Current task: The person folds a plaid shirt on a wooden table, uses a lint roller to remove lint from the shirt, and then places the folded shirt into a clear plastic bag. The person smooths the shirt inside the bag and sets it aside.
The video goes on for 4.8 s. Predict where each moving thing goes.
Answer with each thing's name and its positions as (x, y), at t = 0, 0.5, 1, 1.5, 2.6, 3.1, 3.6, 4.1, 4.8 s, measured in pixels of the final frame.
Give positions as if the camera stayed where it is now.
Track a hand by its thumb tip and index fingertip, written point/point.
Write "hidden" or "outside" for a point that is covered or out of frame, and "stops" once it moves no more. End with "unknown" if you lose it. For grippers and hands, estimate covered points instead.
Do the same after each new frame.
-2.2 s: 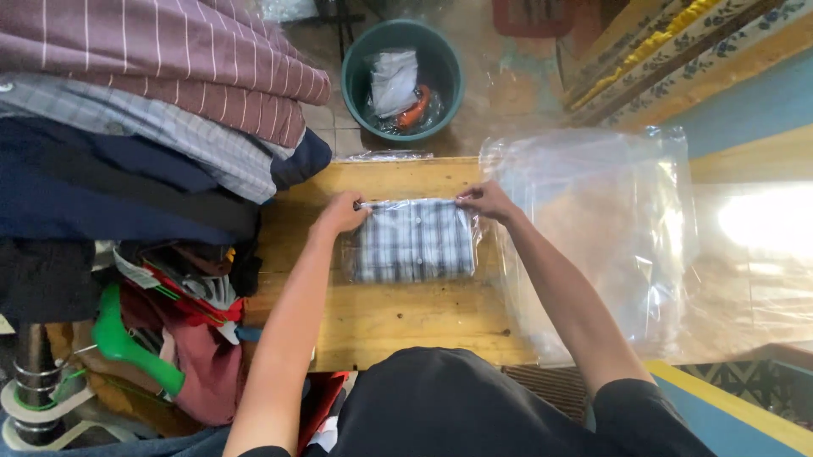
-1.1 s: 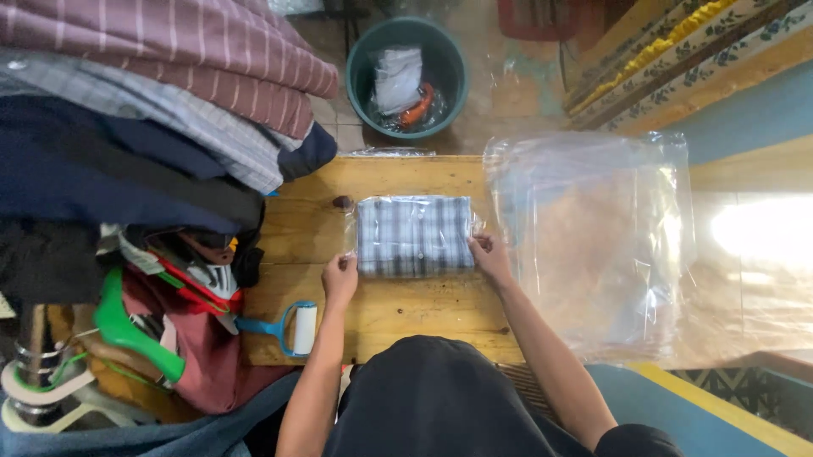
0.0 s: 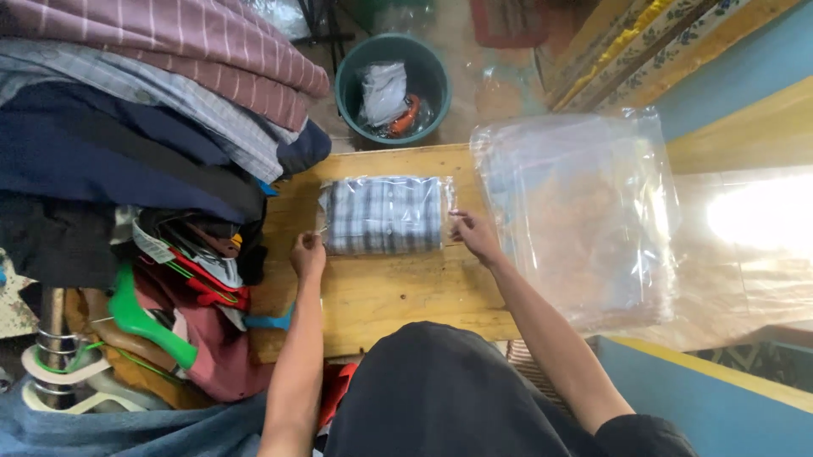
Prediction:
folded plaid shirt in a clear plastic bag: (385, 215) (384, 215) (382, 215) (381, 215) (383, 218) (395, 223) (400, 226) stops
left hand: (318, 234)/(314, 235) (399, 235)/(396, 216) (411, 239)/(400, 216) (406, 243)/(399, 219) (451, 220)/(454, 209) (388, 215)/(379, 191) (343, 240)/(338, 240) (338, 251)/(339, 258) (340, 263)/(334, 260)
right hand: (455, 220)/(450, 212) (435, 252)/(433, 231) (445, 251)/(422, 223) (426, 248)/(420, 228) (443, 254)/(441, 251) (452, 244)/(452, 250) (452, 236)/(453, 241) (451, 233)/(456, 235) (461, 226)/(469, 223)

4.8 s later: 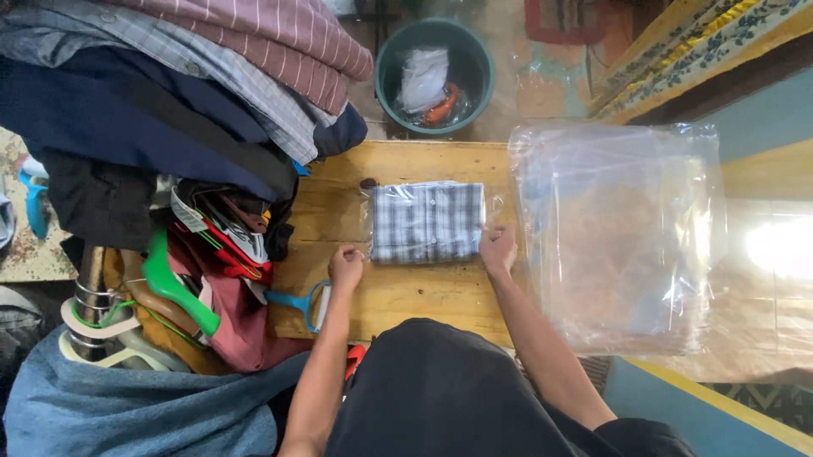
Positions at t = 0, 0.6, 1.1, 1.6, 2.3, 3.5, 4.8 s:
left hand: (361, 252)/(356, 248) (418, 214)/(412, 188) (420, 213)/(414, 186) (421, 215)/(415, 187) (419, 226)/(406, 199) (430, 231)/(419, 204) (373, 254)/(352, 244)
right hand: (487, 230)/(495, 228) (441, 206)/(451, 180) (441, 206)/(451, 181) (441, 204)/(451, 180) (430, 231)/(441, 202) (436, 228)/(447, 201) (472, 251)/(493, 243)

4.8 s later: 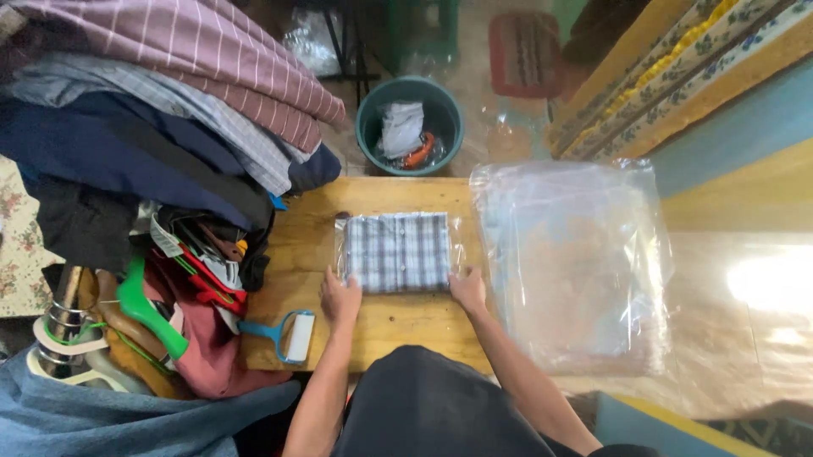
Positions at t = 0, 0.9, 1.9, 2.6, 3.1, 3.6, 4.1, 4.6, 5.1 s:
left hand: (350, 278)/(330, 269) (344, 284)/(339, 287) (390, 245)/(380, 219) (391, 242)/(379, 215) (393, 241)/(378, 212) (398, 242)/(388, 214) (391, 243)/(383, 217) (396, 271)/(386, 242) (366, 266)/(347, 243)
right hand: (446, 275)/(466, 268) (444, 280)/(451, 280) (400, 237)/(402, 212) (402, 227)/(406, 200) (404, 233)/(408, 205) (408, 245)/(416, 222) (402, 249)/(415, 220) (409, 272)/(419, 243) (435, 263)/(456, 239)

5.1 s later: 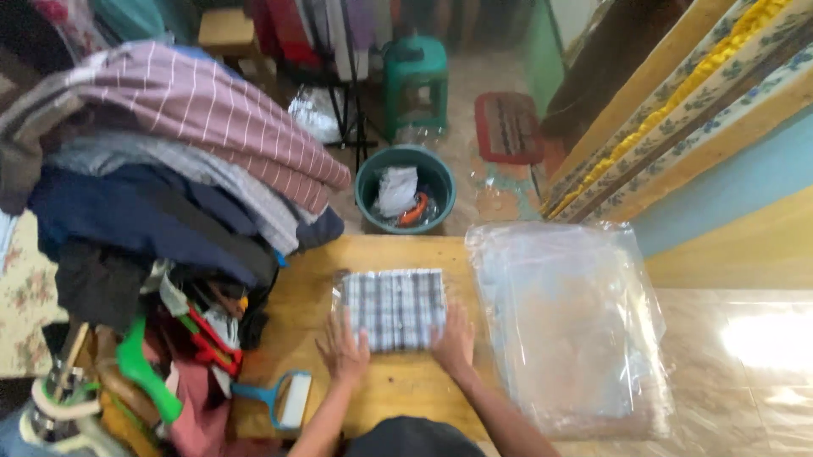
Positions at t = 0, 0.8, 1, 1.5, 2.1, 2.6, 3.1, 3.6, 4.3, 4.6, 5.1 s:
left hand: (364, 330)/(346, 306) (387, 313)/(377, 288) (382, 294)/(371, 273) (382, 293)/(367, 272) (390, 308)/(376, 283) (391, 319)/(374, 291) (376, 320)/(362, 297) (353, 345)/(337, 322) (343, 377)/(347, 364) (345, 352)/(326, 345) (345, 340)/(339, 345)
right hand: (432, 326)/(452, 301) (407, 315)/(419, 287) (404, 289)/(417, 263) (402, 284)/(415, 261) (395, 315)/(407, 287) (396, 319)/(405, 290) (405, 327)/(416, 298) (437, 349)/(432, 341) (342, 268)/(335, 259) (351, 290)/(347, 287) (406, 337)/(407, 344)

